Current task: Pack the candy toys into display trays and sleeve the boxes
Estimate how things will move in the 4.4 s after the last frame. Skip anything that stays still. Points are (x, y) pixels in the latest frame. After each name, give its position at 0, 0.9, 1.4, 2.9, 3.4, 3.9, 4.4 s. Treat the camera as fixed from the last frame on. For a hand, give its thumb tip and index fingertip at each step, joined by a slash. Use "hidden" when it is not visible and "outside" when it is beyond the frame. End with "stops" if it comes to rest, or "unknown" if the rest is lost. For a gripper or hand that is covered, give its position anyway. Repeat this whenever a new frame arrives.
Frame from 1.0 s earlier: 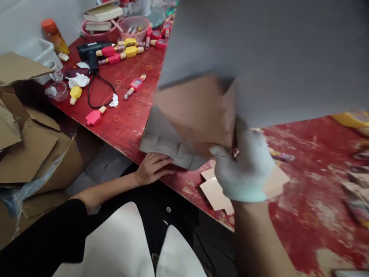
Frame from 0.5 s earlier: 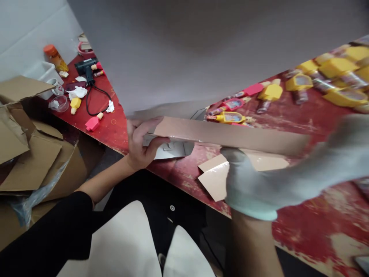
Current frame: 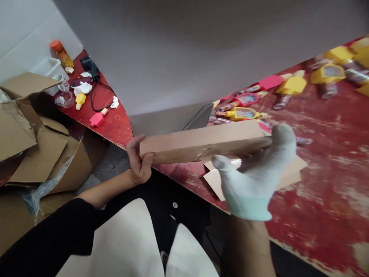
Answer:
white cardboard display box: (196, 65) (196, 65) (196, 65) (190, 96) (199, 72) (141, 72) (159, 78)
folded tan cardboard insert: (202, 144) (165, 140) (183, 135) (166, 138) (161, 134) (143, 111) (161, 109)
left hand: (147, 156)/(140, 137) (123, 159)/(115, 140) (146, 148)/(136, 130) (155, 129)/(146, 113) (146, 123)/(153, 123) (129, 111)/(135, 110) (128, 99)/(132, 94)
right hand: (212, 159)/(286, 124) (187, 144)/(188, 130) (205, 147)/(217, 133) (176, 139)/(178, 127) (166, 134)/(169, 104) (249, 97)/(251, 102) (277, 117)/(252, 114)

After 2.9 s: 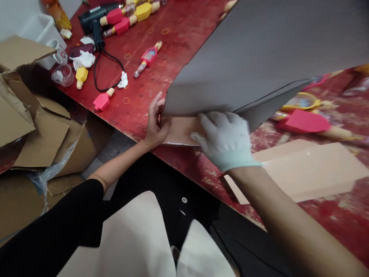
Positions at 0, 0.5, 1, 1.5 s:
white cardboard display box: (254, 69) (294, 15) (166, 16) (200, 30)
folded tan cardboard insert: (187, 131) (187, 128) (163, 94) (190, 92)
left hand: (172, 118)/(162, 96) (162, 110)/(168, 109) (139, 93)/(146, 91) (140, 76)/(144, 68)
right hand: (196, 130)/(201, 115) (195, 129)/(204, 84) (318, 74)/(315, 81) (365, 106)/(314, 100)

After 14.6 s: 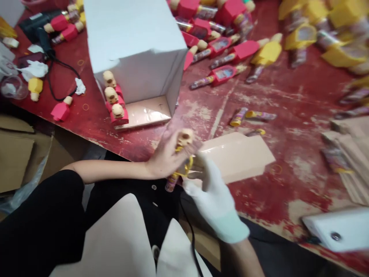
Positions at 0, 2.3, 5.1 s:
yellow candy toy: (182, 160) (135, 104) (133, 104)
yellow candy toy: hidden (201, 90) (132, 90)
left hand: (207, 143)/(194, 144) (133, 118)/(136, 88) (136, 108)/(140, 86)
right hand: (177, 176)/(184, 161) (170, 96)/(181, 81) (139, 97)/(131, 82)

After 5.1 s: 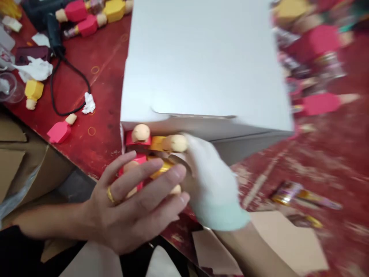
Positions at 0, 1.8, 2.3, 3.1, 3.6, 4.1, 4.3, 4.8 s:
yellow candy toy: (161, 168) (158, 143) stops
yellow candy toy: (163, 143) (157, 124) stops
yellow candy toy: hidden outside (345, 186) (189, 191) (150, 158) stops
flat tan cardboard sheet: (271, 246) outside (271, 267) (271, 267) (271, 267) outside outside outside
right hand: (172, 163)/(165, 139) outside/(368, 260) unknown

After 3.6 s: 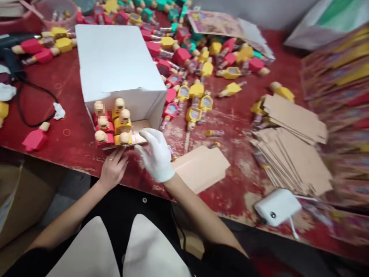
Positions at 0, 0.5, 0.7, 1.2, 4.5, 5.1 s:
flat tan cardboard sheet: (199, 169) (227, 172) (230, 173) (234, 176) (222, 184) (222, 184)
left hand: (128, 163)/(130, 157) (135, 168)/(141, 162) (147, 173)/(153, 166) (145, 164)/(146, 152) (156, 152)/(159, 144) (138, 159)/(139, 145)
right hand: (138, 148)/(138, 134) (177, 176)/(179, 164) (172, 164)/(176, 150) (178, 172)/(179, 161) unknown

